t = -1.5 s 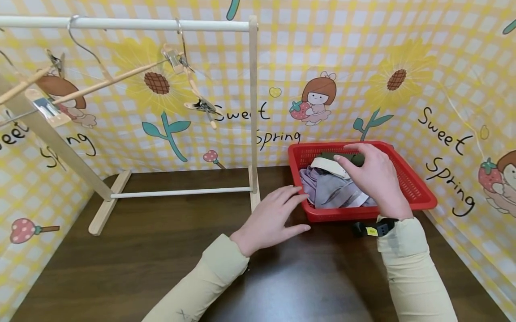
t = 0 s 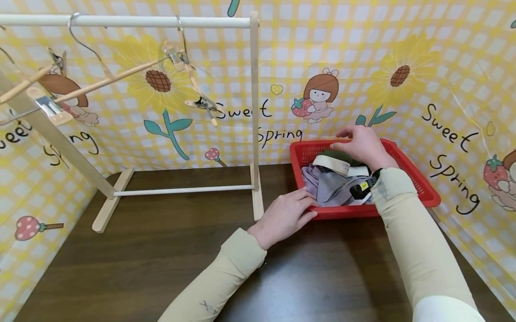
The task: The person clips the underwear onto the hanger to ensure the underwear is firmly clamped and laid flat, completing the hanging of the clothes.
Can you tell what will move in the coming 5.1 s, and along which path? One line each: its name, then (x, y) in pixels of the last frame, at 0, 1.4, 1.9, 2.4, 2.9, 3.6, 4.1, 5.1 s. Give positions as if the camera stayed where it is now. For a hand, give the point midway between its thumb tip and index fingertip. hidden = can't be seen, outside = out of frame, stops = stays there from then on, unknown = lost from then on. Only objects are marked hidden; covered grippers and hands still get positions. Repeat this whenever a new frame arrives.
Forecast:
green underwear with cream waistband: (339, 162) (346, 163) (341, 159) (348, 155) (338, 153) (319, 153) (309, 159) (252, 179)
left hand: (308, 209) (307, 209) (308, 209) (308, 209) (308, 209) (286, 161) (268, 155) (206, 143)
right hand: (324, 141) (325, 168) (334, 151) (342, 139) (335, 121) (315, 113) (304, 121) (283, 145)

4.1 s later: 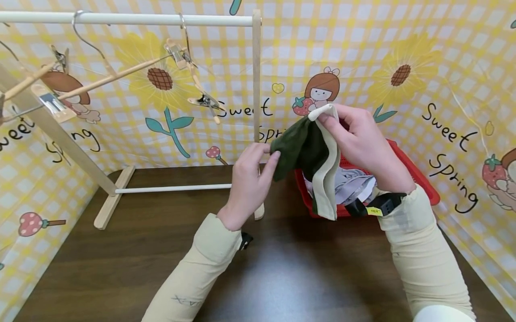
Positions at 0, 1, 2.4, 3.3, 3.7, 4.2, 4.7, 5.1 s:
green underwear with cream waistband: (310, 157) (255, 176) (225, 265) (233, 259) (234, 258) stops
left hand: (269, 153) (209, 141) (209, 213) (225, 214) (231, 224) (229, 224) (226, 225) unknown
right hand: (305, 119) (284, 143) (255, 215) (257, 224) (259, 237) (265, 229) (262, 251) (268, 282)

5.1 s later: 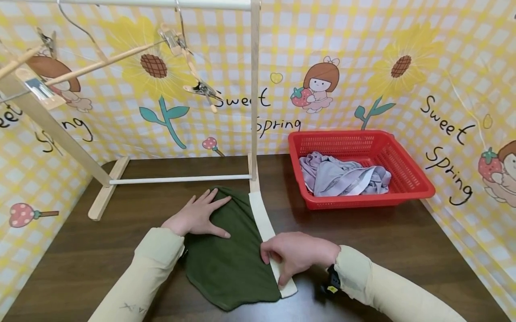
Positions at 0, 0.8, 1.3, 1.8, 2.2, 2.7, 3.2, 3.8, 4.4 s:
right hand: (265, 273) (245, 216) (248, 224) (257, 268) (255, 260) (260, 266) (248, 222) (241, 194) (252, 110)

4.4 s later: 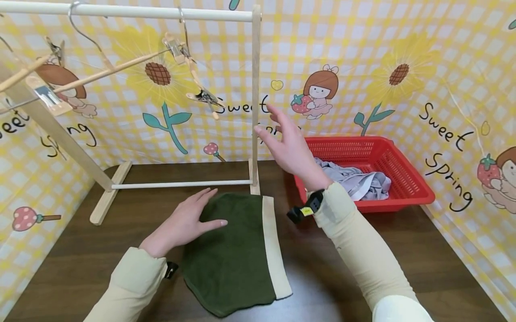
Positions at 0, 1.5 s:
left hand: (214, 204) (161, 156)
right hand: (252, 116) (246, 88)

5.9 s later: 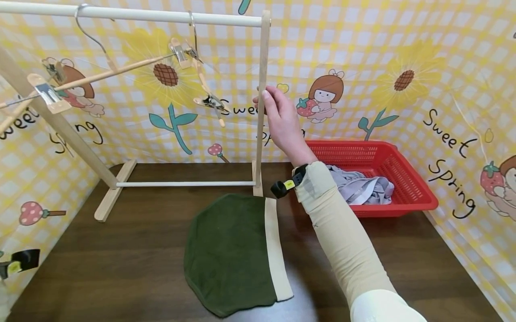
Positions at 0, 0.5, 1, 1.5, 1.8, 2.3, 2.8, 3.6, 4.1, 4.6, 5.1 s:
wooden clip hanger: hidden hidden (123, 160) (149, 163) (157, 164) (169, 167) (193, 182) (211, 189) (228, 197) (246, 209) (256, 224)
right hand: (251, 91) (252, 92) (252, 92) (258, 90) (267, 105) (226, 144) (191, 171) (203, 182) (218, 191) (236, 202) (244, 215)

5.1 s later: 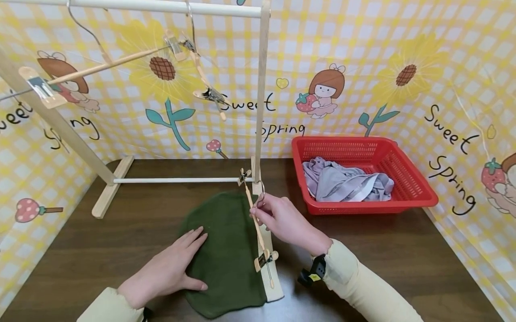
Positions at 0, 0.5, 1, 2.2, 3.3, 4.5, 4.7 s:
green underwear with cream waistband: (228, 254) (219, 257) (219, 258) (223, 257) stops
wooden clip hanger: (256, 222) (259, 229) (263, 235) (272, 239) (276, 242) stops
left hand: (201, 258) (196, 252) (233, 226) (237, 209) stops
right hand: (243, 213) (246, 219) (251, 224) (263, 232) (291, 237) (271, 224) (266, 213)

